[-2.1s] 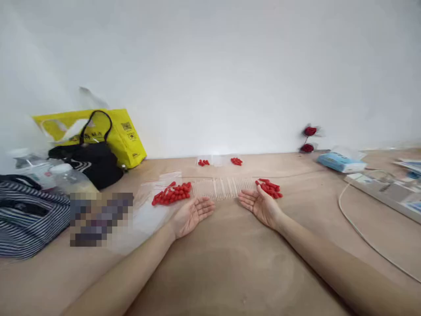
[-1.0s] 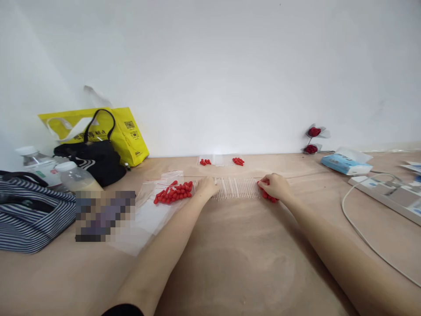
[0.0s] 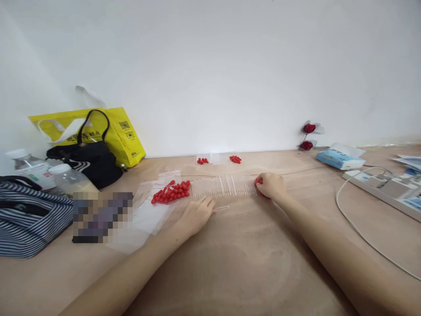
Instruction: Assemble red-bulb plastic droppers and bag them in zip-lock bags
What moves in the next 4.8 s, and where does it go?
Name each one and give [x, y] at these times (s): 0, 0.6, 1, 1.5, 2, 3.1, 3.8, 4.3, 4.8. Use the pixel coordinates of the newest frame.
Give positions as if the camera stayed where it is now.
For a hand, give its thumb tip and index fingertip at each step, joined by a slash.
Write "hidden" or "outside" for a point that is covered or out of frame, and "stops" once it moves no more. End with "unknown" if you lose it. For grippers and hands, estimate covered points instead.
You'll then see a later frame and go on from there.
clear dropper tube: [221, 208] [223, 206] [223, 205] [225, 208] [225, 210] [225, 208] [224, 210] [225, 208] [225, 198]
red rubber bulb: hidden [234, 203] [232, 205] hidden hidden [234, 208] [233, 209] [234, 206] [235, 191]
left hand: [214, 212]/[211, 215] [220, 207]/[219, 210] [219, 207]/[218, 210] [222, 209]/[224, 213] [221, 211]/[224, 214] [222, 208]/[223, 212] [223, 209]/[224, 214] [223, 209]/[223, 210] [224, 205]/[226, 201]
right hand: [260, 183]/[259, 183] [236, 206]/[229, 206] [233, 207]/[227, 207] [232, 209]/[228, 211] [230, 212]/[227, 213] [229, 211]/[227, 210] [228, 213]/[224, 213] [229, 210]/[227, 208] [229, 195]/[228, 195]

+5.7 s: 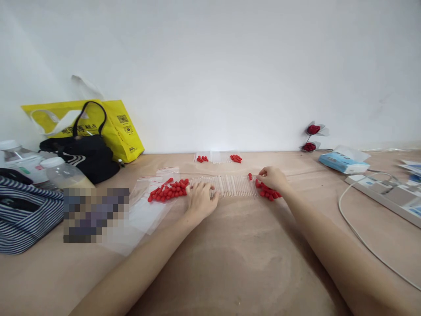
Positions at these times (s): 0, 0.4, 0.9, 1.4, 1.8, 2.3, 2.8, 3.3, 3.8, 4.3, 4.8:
red rubber bulb: hidden hidden hidden hidden [230, 206] [228, 207] [227, 208] [231, 211] [231, 212] [233, 207] [232, 215]
left hand: [218, 192]/[214, 192] [222, 183]/[218, 183] [222, 183]/[220, 187] [212, 213]/[211, 212] [218, 211]/[216, 214] [215, 207]/[217, 208] [217, 208]/[219, 211] [219, 211]/[221, 213] [220, 211]/[221, 215] [216, 209]/[219, 209] [218, 212]/[219, 215]
right hand: [258, 178]/[260, 177] [263, 188]/[267, 187] [268, 194]/[271, 192] [271, 189]/[273, 192] [235, 208]/[234, 209] [228, 212]/[225, 209] [227, 213]/[227, 214] [226, 216]/[227, 216] [225, 215]/[226, 216] [229, 214]/[228, 208] [227, 217]/[225, 216]

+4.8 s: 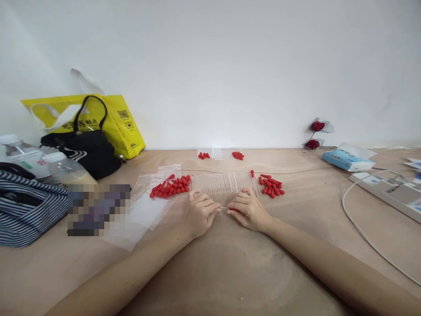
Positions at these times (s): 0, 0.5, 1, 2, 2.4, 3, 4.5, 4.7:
clear dropper tube: [224, 208] [224, 205] [225, 202] [250, 189] [258, 184] stops
red rubber bulb: [234, 211] [235, 204] [236, 200] [257, 171] stops
left hand: [220, 207]/[221, 210] [220, 205]/[221, 208] [220, 205]/[221, 207] [219, 205]/[220, 206] [228, 183]/[223, 185] [232, 178]/[229, 179] [217, 205]/[221, 207] [218, 205]/[222, 207]
right hand: [228, 212]/[227, 211] [230, 208]/[229, 207] [230, 205]/[229, 201] [253, 170]/[256, 167] [265, 180]/[273, 183] [268, 182]/[273, 187] [234, 207]/[229, 207] [233, 208]/[229, 209]

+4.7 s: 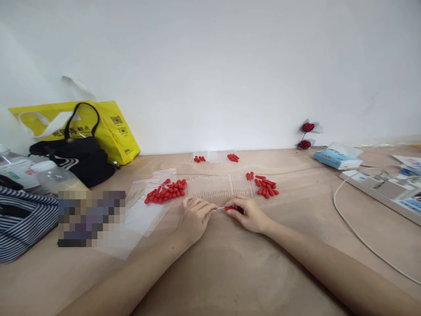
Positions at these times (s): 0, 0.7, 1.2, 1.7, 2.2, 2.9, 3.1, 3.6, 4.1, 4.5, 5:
clear dropper tube: [220, 208] [222, 213] [220, 213] [222, 212] [221, 208] [235, 195] [239, 192] [247, 185] stops
red rubber bulb: [230, 208] [232, 213] [230, 212] [232, 210] [230, 205] [256, 166] [251, 169] [243, 174] stops
red rubber bulb: hidden hidden hidden hidden hidden hidden hidden hidden hidden [270, 178] [248, 182]
left hand: [214, 209]/[218, 211] [217, 213]/[220, 216] [219, 212]/[221, 215] [219, 212]/[219, 217] [218, 209]/[218, 215] [217, 208]/[219, 213] [216, 208]/[217, 216] [218, 209]/[218, 207] [234, 181]/[228, 182] [232, 185]/[230, 182] [214, 203]/[211, 208]
right hand: [229, 211]/[225, 213] [227, 216]/[228, 218] [224, 215]/[223, 216] [227, 215]/[225, 215] [227, 215]/[224, 200] [249, 166]/[252, 168] [244, 169]/[248, 170] [260, 173]/[261, 175] [265, 179]/[269, 179] [264, 180]/[267, 182] [248, 183]/[247, 182]

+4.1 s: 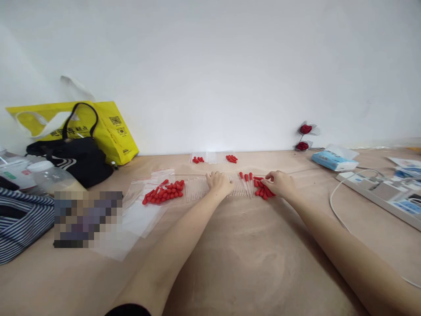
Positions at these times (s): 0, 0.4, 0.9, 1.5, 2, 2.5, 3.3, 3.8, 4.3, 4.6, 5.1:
clear dropper tube: hidden hidden [217, 205] [216, 213] [216, 211] [218, 211] [220, 216] [219, 211] [221, 214] [219, 215] [219, 211]
red rubber bulb: hidden [268, 179] [245, 183] [233, 210] [231, 207] [226, 210] [229, 216] [228, 210] [230, 213] [228, 214] [228, 206]
left hand: [232, 182]/[226, 183] [230, 186]/[228, 183] [211, 204]/[209, 209] [212, 215]/[212, 212] [210, 211]/[212, 213] [211, 211]/[215, 212] [212, 215]/[218, 217] [215, 212]/[219, 212] stops
right hand: [263, 180]/[267, 181] [262, 181]/[265, 183] [246, 184]/[245, 183] [241, 209]/[227, 205] [231, 211]/[226, 207] [224, 215]/[221, 214] [223, 221]/[223, 219] [223, 214]/[220, 213] [224, 218]/[224, 217] [222, 218]/[221, 217] [224, 212]/[224, 207]

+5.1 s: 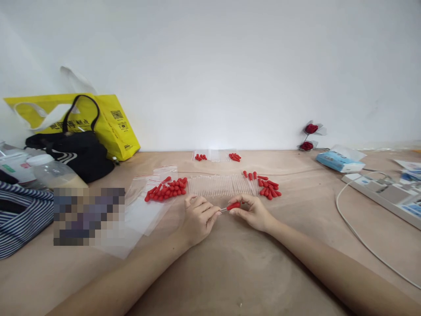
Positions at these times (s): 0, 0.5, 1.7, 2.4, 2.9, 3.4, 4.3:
clear dropper tube: [223, 210] [225, 205] [251, 183] stops
red rubber bulb: [234, 205] [235, 197] [248, 172] stops
red rubber bulb: hidden hidden hidden hidden [276, 178] [270, 175] [238, 207]
left hand: [219, 211]/[222, 213] [221, 211]/[224, 210] [227, 192]/[226, 190] [231, 181]/[225, 177] [230, 181]/[230, 177] [231, 174]/[230, 177] [213, 209]/[217, 207]
right hand: [229, 211]/[229, 206] [230, 202]/[228, 193] [264, 179]/[267, 182] [270, 180]/[272, 181] [269, 181]/[272, 183] [270, 174]/[267, 179] [238, 211]/[239, 209]

